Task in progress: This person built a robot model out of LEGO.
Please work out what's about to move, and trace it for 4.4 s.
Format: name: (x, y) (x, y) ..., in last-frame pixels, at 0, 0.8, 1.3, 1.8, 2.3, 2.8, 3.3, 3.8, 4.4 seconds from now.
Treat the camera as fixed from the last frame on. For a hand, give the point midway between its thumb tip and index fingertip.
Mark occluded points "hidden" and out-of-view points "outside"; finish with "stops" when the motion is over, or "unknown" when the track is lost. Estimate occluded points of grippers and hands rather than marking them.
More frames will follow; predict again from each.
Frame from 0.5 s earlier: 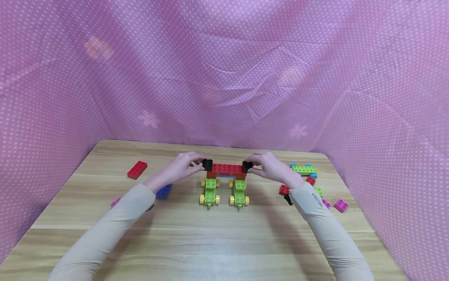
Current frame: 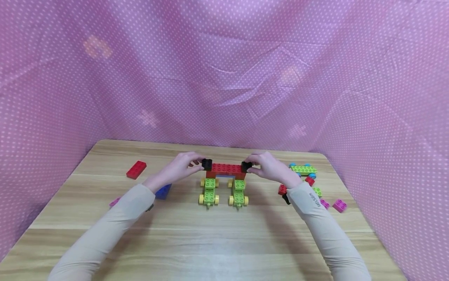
right hand: (243, 167) (243, 168) (244, 168) (244, 167) (245, 167) (245, 167) (262, 153) (263, 158) (263, 167)

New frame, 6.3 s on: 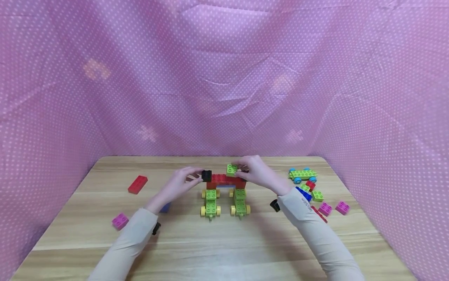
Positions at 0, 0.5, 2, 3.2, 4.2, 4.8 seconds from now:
small lime green square brick: (232, 169) (225, 172) (221, 174) stops
right hand: (230, 169) (223, 172) (219, 174) stops

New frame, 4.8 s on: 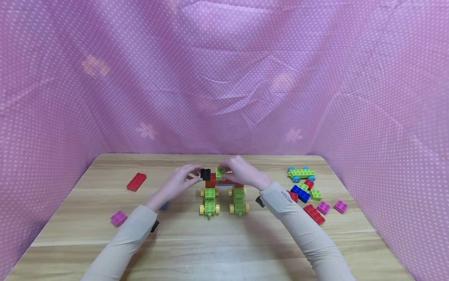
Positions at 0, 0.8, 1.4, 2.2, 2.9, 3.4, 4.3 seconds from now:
right hand: (216, 175) (216, 175) (216, 173) (245, 165) (290, 173) (310, 187) (313, 195)

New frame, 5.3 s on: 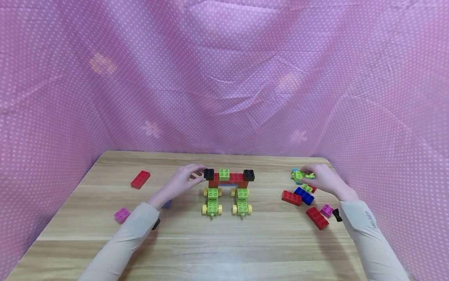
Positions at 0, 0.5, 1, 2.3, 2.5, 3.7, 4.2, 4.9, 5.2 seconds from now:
small lime green square brick: (299, 176) (276, 168) (262, 165) (238, 170) (236, 171) stops
right hand: (297, 177) (273, 170) (259, 167) (234, 171) (233, 172) (230, 175) stops

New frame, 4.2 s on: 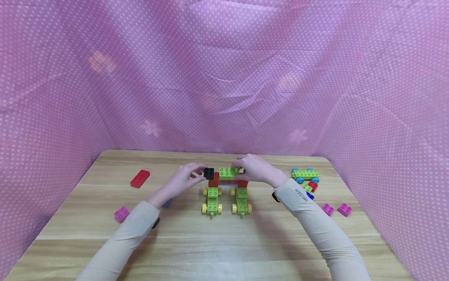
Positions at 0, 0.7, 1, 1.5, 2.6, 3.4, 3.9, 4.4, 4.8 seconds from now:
left hand: (204, 172) (204, 172) (204, 172) (203, 172) (203, 172) (198, 173) (174, 183) (166, 198) (170, 203)

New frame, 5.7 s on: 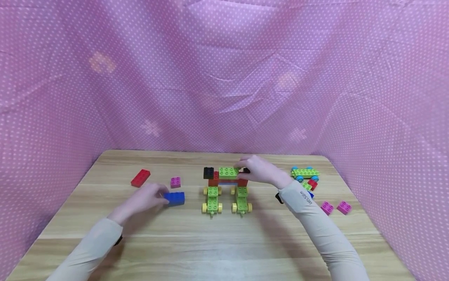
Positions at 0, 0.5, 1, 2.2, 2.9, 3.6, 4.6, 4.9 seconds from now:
blue rectangular brick: (174, 198) (173, 184) (183, 166) (226, 165) (229, 167) stops
left hand: (167, 198) (165, 183) (173, 165) (217, 164) (220, 166) stops

